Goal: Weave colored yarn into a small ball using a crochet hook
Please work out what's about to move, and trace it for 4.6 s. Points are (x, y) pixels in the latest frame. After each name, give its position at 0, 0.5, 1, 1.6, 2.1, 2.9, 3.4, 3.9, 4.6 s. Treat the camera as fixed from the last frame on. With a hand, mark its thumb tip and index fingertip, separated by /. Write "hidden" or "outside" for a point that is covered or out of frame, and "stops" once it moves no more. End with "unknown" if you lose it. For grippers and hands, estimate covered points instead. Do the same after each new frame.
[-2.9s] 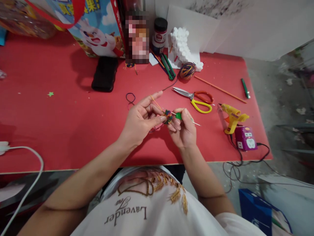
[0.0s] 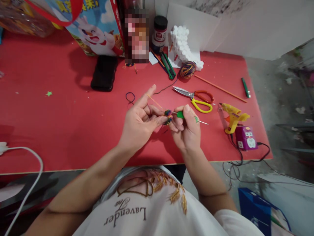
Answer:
green-handled crochet hook: (185, 116) (177, 109) (168, 109) (172, 108) stops
small multicolored crocheted yarn piece: (168, 117) (159, 108) (155, 109) (157, 107) (161, 111) (157, 111) (159, 110) stops
left hand: (169, 117)/(158, 84) (161, 107)/(151, 80) (159, 107)/(145, 84) (161, 112)/(152, 87) (160, 108)/(152, 89) (165, 117)/(155, 90) (164, 115)/(158, 95) (163, 116)/(158, 94) (159, 113)/(156, 94)
right hand: (186, 103)/(177, 111) (175, 98)/(168, 104) (164, 100)/(156, 104) (168, 100)/(163, 110) (173, 97)/(167, 111) (171, 100)/(166, 114) (172, 100)/(166, 111) (173, 97)/(168, 111) (172, 95)/(170, 110)

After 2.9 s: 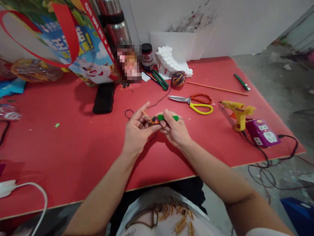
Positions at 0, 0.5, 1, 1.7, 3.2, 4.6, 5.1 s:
left hand: (164, 126)/(149, 102) (161, 124)/(153, 106) (161, 125)/(152, 105) (156, 123)/(150, 105) (152, 118)/(147, 104) (153, 121)/(143, 102) (153, 119)/(141, 100)
right hand: (164, 107)/(164, 123) (166, 107)/(163, 120) (166, 105)/(165, 120) (165, 103)/(167, 119) (165, 100)/(168, 119) (159, 119)/(154, 114) (162, 115)/(156, 114)

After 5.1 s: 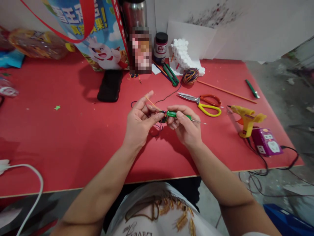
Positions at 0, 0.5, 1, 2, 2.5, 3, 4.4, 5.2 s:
green-handled crochet hook: (179, 116) (177, 117) (171, 122) (176, 114) (176, 114) (175, 115) (180, 120) (195, 122)
small multicolored crocheted yarn piece: (163, 117) (162, 116) (162, 117) (160, 114) (164, 117) (161, 115) (154, 117) (155, 129)
left hand: (165, 114)/(154, 92) (165, 114)/(151, 89) (167, 114)/(151, 93) (160, 112)/(151, 90) (163, 116)/(154, 91) (163, 113)/(156, 92) (157, 114)/(142, 82) (160, 128)/(163, 94)
right hand: (177, 111)/(169, 108) (176, 115)/(168, 109) (165, 122)/(159, 110) (176, 109)/(166, 108) (178, 108)/(168, 108) (176, 108)/(166, 107) (179, 117)/(166, 111) (193, 119)/(181, 119)

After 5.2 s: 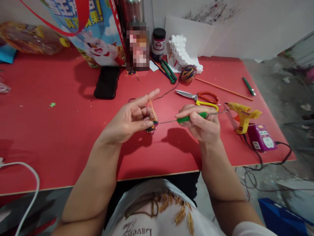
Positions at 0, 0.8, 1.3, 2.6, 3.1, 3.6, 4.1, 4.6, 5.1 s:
green-handled crochet hook: (192, 117) (179, 113) (173, 120) (192, 115) (182, 112) (183, 114) (187, 119) (189, 115) (190, 118)
small multicolored crocheted yarn piece: (152, 125) (162, 118) (162, 115) (154, 122) (156, 116) (157, 118) (161, 121) (162, 118) (160, 121)
left hand: (158, 123)/(160, 90) (168, 116)/(158, 86) (168, 112)/(145, 84) (160, 124)/(169, 98) (162, 117)/(156, 85) (167, 116)/(159, 84) (168, 122)/(163, 90) (165, 115)/(160, 90) (165, 120)/(166, 90)
right hand: (190, 114)/(179, 114) (180, 106)/(167, 107) (169, 119)/(162, 107) (192, 107)/(180, 113) (185, 102)/(174, 106) (179, 108)/(172, 110) (171, 115)/(170, 116) (177, 111)/(174, 113) (176, 111)/(174, 120)

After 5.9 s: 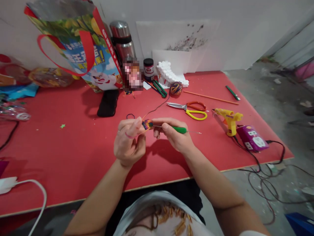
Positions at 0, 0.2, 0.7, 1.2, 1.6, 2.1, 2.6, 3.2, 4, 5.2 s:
green-handled crochet hook: (176, 129) (175, 129) (180, 128) (171, 126) (168, 126) (168, 125) (168, 126) (169, 125) (167, 124) (165, 122)
small multicolored crocheted yarn piece: (148, 125) (149, 127) (156, 121) (151, 125) (150, 125) (151, 126) (151, 128) (152, 127) (152, 130) (151, 127)
left hand: (145, 134)/(137, 122) (147, 132)/(147, 124) (152, 121)/(152, 121) (149, 125)/(149, 122) (150, 124)/(150, 125) (154, 126)/(150, 129) (156, 130)/(153, 128) (150, 123)/(154, 126) (150, 123)/(151, 126) (147, 122)/(149, 125)
right hand: (162, 125)/(152, 119) (162, 126)/(153, 121) (168, 120)/(161, 116) (158, 122)/(154, 117) (155, 123)/(152, 116) (155, 123)/(153, 118) (154, 124)/(154, 121) (159, 116)/(151, 119) (154, 126)/(152, 120) (156, 124)/(153, 119)

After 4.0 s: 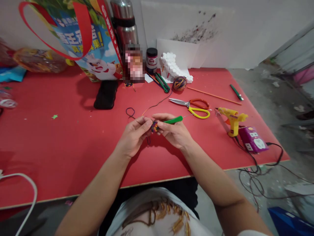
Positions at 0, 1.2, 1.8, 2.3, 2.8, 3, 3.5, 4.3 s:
green-handled crochet hook: (172, 121) (169, 119) (171, 120) (168, 121) (172, 123) (174, 123) (174, 125) (174, 127)
small multicolored crocheted yarn piece: (155, 127) (154, 123) (154, 122) (152, 123) (147, 125) (146, 125) (149, 127) (145, 122)
left hand: (153, 120)/(153, 122) (150, 118)/(152, 122) (157, 126)/(156, 117) (153, 117)/(151, 122) (150, 114)/(149, 123) (149, 114)/(148, 122) (151, 116)/(151, 128) (152, 103)/(155, 112)
right hand: (158, 123)/(155, 116) (159, 121)/(156, 115) (158, 118)/(156, 115) (164, 110)/(154, 115) (158, 118)/(152, 117) (158, 119)/(153, 118) (159, 119)/(153, 120) (153, 124)/(147, 122)

